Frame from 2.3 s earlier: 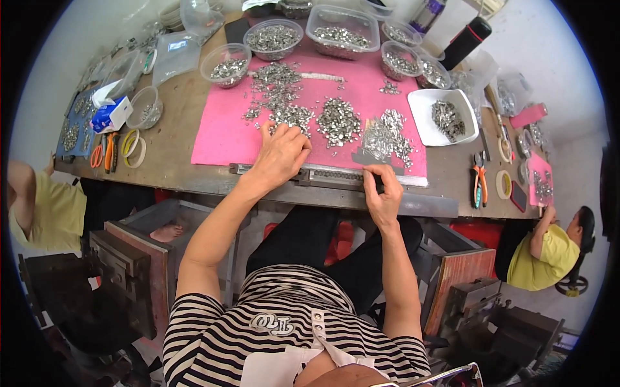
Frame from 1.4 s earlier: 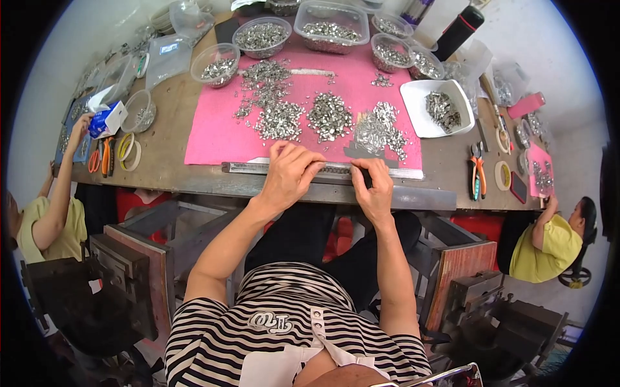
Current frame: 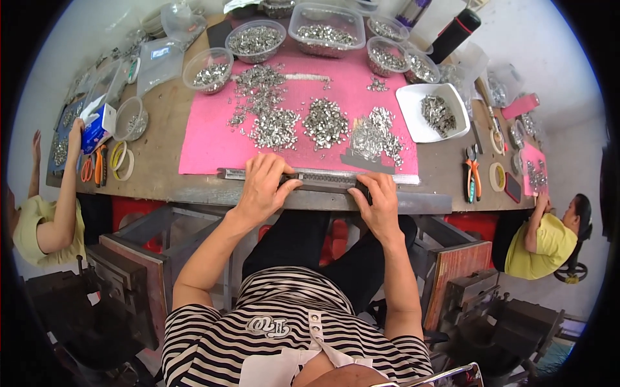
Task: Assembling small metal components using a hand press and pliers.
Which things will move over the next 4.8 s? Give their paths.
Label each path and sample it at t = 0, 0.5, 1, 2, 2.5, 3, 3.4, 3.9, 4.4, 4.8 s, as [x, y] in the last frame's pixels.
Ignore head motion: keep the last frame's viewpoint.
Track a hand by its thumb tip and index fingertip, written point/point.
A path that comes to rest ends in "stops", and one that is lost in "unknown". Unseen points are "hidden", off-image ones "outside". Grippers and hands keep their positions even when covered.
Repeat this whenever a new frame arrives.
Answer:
left hand: [297, 183]/[290, 170] [313, 179]/[316, 152] [321, 181]/[322, 153] [312, 154]/[310, 152] [314, 155]/[313, 150] [307, 171]/[304, 166] [307, 179]/[305, 172] stops
right hand: [354, 190]/[360, 176] [335, 156]/[331, 140] [345, 168]/[339, 159] [331, 158]/[336, 156] [328, 159]/[330, 156] [327, 172]/[329, 169] [321, 179]/[322, 173] [323, 157]/[324, 153] [327, 175]/[327, 172] [331, 154]/[335, 151]

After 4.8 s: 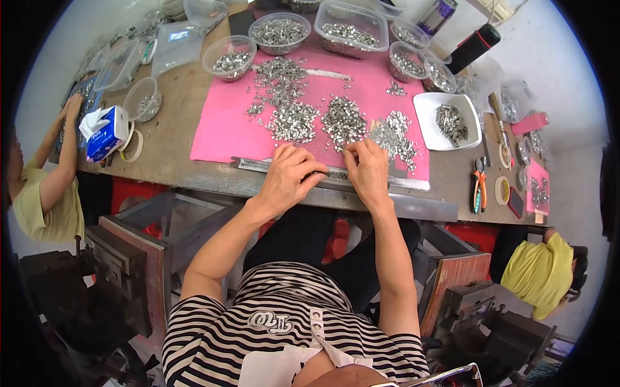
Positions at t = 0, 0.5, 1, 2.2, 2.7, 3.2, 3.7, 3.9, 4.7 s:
left hand: [320, 178]/[322, 169] [331, 175]/[322, 163] [342, 169]/[342, 142] [338, 178]/[338, 173] [336, 154]/[335, 147] [335, 151]/[333, 148] [331, 155]/[329, 154] [331, 156]/[331, 153] [337, 164]/[339, 160]
right hand: [345, 153]/[348, 150] [344, 175]/[345, 173] [355, 159]/[354, 144] [350, 179]/[353, 175] [348, 156]/[350, 152] [352, 177]/[354, 174] [346, 152]/[344, 148] [345, 149]/[345, 147] [360, 182]/[362, 176]

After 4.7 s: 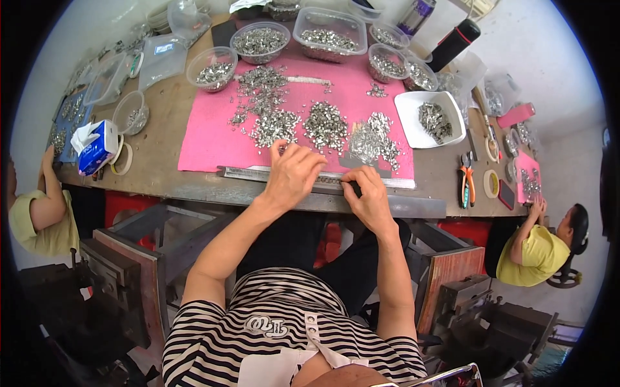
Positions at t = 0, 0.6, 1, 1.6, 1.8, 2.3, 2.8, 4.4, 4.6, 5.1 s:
left hand: [322, 167]/[323, 163] [323, 160]/[320, 156] [321, 162]/[318, 158] [318, 166]/[316, 163] [333, 179]/[331, 174] [338, 185]/[339, 179] [302, 173]/[306, 163] [330, 197]/[334, 187] [330, 197]/[337, 182] [328, 97]/[327, 94]
right hand: [345, 184]/[347, 178] [343, 159]/[345, 153] [341, 153]/[343, 151] [350, 184]/[352, 175] [351, 183]/[352, 174] [356, 179]/[354, 173] [345, 178]/[347, 172] [363, 198]/[363, 194] [378, 121]/[377, 114] [373, 100]/[373, 102]

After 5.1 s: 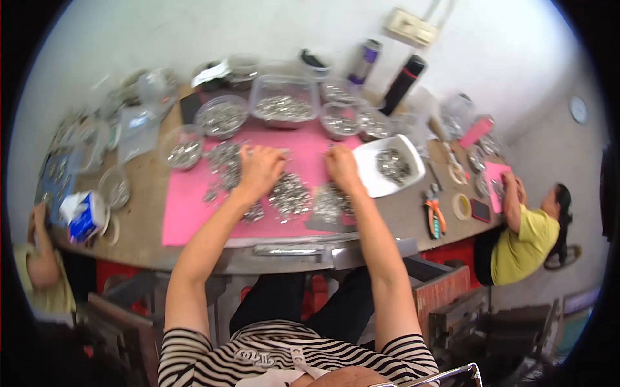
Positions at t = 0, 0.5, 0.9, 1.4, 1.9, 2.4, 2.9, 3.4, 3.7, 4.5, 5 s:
left hand: [282, 165]/[282, 161] [273, 155]/[270, 154] [290, 180]/[289, 179] [284, 225]/[283, 223] [287, 229]/[286, 227] [291, 236]/[291, 234] [301, 247]/[301, 244] [302, 259]/[304, 245] [276, 176]/[276, 173] [284, 200]/[279, 199] [289, 233]/[291, 229]
right hand: [326, 157]/[327, 158] [316, 155]/[316, 153] [313, 182]/[315, 179] [302, 226]/[302, 223] [316, 239]/[315, 236] [314, 247]/[314, 243] [324, 242]/[320, 237] [325, 225]/[323, 221] [293, 162]/[289, 159] [286, 157]/[288, 153] [301, 221]/[301, 219]

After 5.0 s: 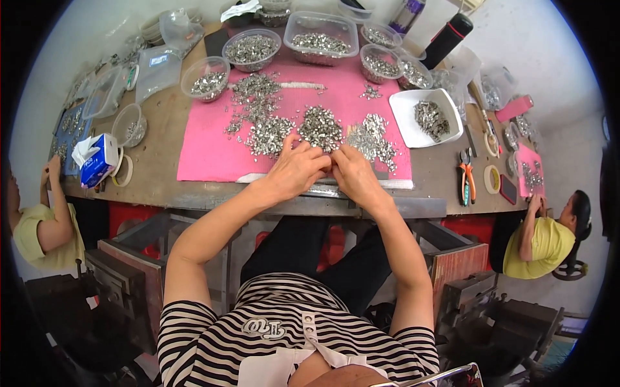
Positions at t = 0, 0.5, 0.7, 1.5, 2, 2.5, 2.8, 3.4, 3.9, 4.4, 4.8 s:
left hand: [321, 174]/[324, 171] [322, 173]/[321, 171] [324, 172]/[323, 170] [323, 175]/[322, 173] [328, 190]/[327, 186] [326, 195]/[333, 182] [344, 175]/[349, 156] [337, 166]/[335, 162] [332, 164]/[335, 158] [335, 165]/[343, 162] [340, 169]/[339, 164]
right hand: [336, 163]/[336, 161] [336, 166]/[335, 163] [342, 169]/[343, 165] [340, 192]/[340, 190] [352, 188]/[349, 178] [354, 185]/[351, 178] [361, 172]/[359, 161] [367, 179]/[365, 171] [374, 176]/[374, 170] [369, 165]/[372, 163] [364, 175]/[367, 173]

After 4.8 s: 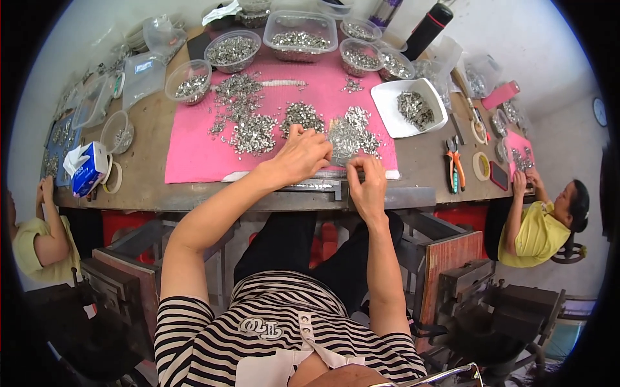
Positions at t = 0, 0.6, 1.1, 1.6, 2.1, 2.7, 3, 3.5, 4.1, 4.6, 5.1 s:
left hand: [325, 163]/[324, 158] [323, 164]/[325, 157] [318, 176]/[323, 171] [315, 185]/[321, 172] [316, 185]/[320, 169] [318, 185]/[322, 169] [318, 185]/[321, 170] [317, 186]/[329, 170] [321, 194]/[334, 184] [317, 190]/[317, 177] [311, 192]/[313, 177]
right hand: [349, 167]/[352, 165] [330, 183]/[333, 182] [331, 185]/[334, 183] [333, 186]/[335, 182] [340, 191]/[337, 184] [339, 191]/[335, 184] [335, 190]/[334, 186] [349, 177]/[346, 173] [345, 169]/[345, 165] [338, 160]/[339, 156] [343, 162]/[343, 161]

